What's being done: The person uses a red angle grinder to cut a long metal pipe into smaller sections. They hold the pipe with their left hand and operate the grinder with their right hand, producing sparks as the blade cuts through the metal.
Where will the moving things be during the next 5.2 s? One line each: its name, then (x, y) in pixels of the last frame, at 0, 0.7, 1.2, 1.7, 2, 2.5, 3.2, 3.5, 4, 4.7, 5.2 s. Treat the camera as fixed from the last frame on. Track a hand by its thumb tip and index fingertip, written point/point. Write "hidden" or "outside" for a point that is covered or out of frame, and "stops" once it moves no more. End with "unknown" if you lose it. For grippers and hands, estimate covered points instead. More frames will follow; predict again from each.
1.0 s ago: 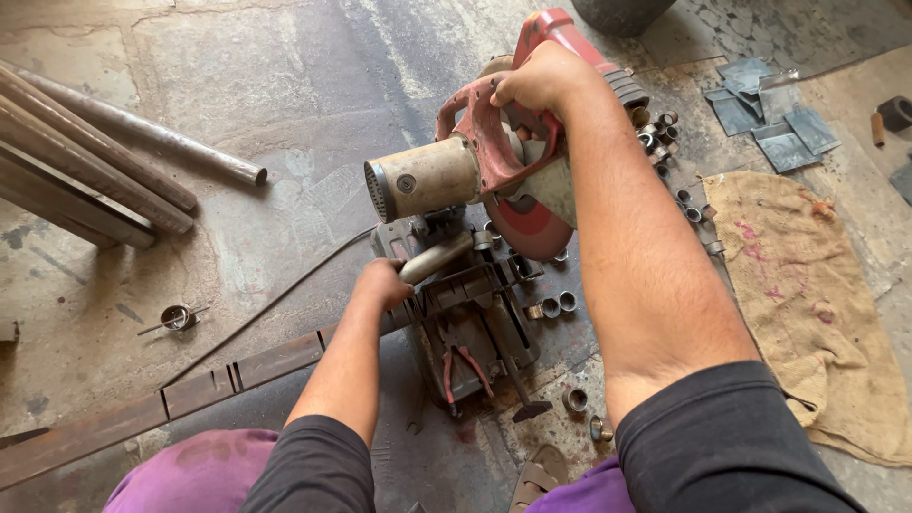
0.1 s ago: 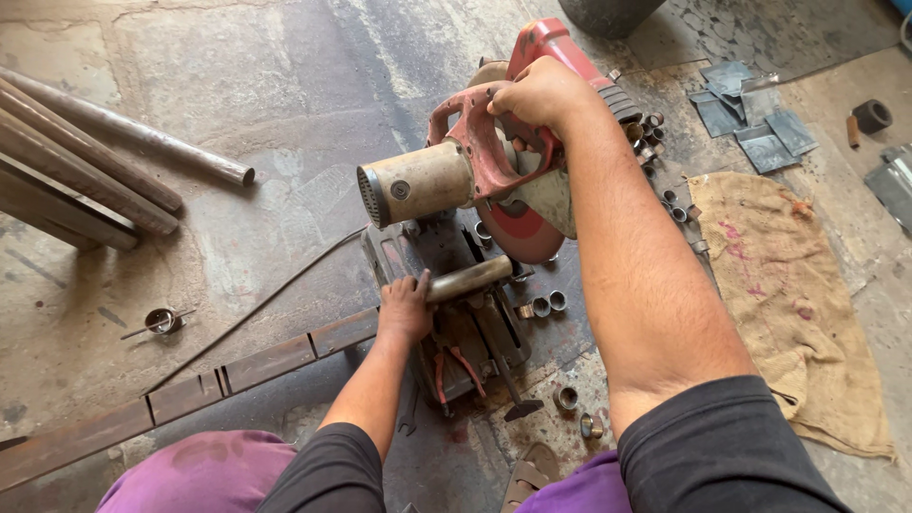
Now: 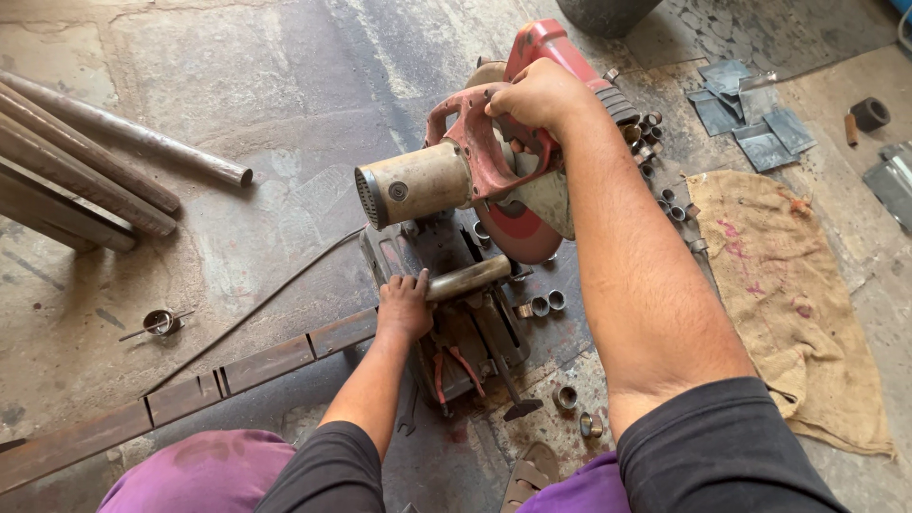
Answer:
short steel pipe: (462, 281) (462, 282) (459, 281) (457, 280) (458, 280) (485, 290) (438, 281) stops
red-handled pliers: (449, 361) (449, 361) (449, 361) (449, 361) (449, 361) (449, 361) (449, 361) (432, 355) (445, 372) (342, 364) (336, 343)
red chop saw: (490, 167) (489, 165) (489, 166) (488, 169) (489, 168) (498, 179) (453, 154) (459, 155) (479, 162) (473, 165) (473, 166)
left hand: (432, 307)/(423, 269) (416, 310)/(425, 270) (416, 309)/(412, 266) (407, 311)/(407, 263) (410, 310)/(406, 264) (428, 320)/(424, 269) (415, 362)/(392, 357) (410, 362)/(399, 349) (438, 370)/(445, 367) (340, 349)/(348, 328) (333, 334)/(340, 319)
right hand: (492, 109)/(499, 111) (489, 112)/(499, 111) (490, 112)/(498, 109) (490, 120)/(499, 114) (491, 118)/(501, 112) (496, 103)/(509, 101) (450, 95)/(462, 68) (464, 111)/(478, 78) (492, 117)/(503, 87) stops

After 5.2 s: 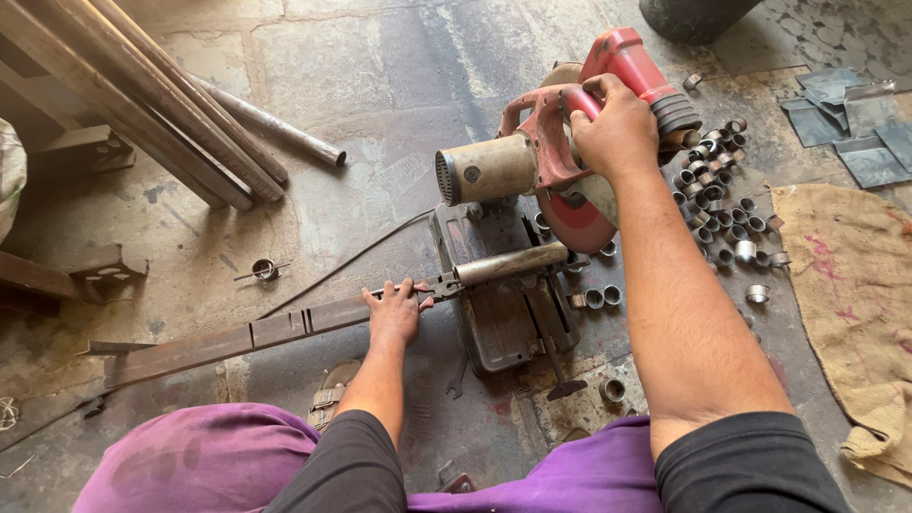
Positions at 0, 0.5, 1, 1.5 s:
left hand: (408, 311)/(414, 299) (427, 302)/(423, 289) (415, 306)/(420, 294) (425, 305)/(420, 295)
right hand: (574, 114)/(588, 86) (585, 122)/(596, 105) (586, 125)/(599, 125) (582, 136)/(581, 134)

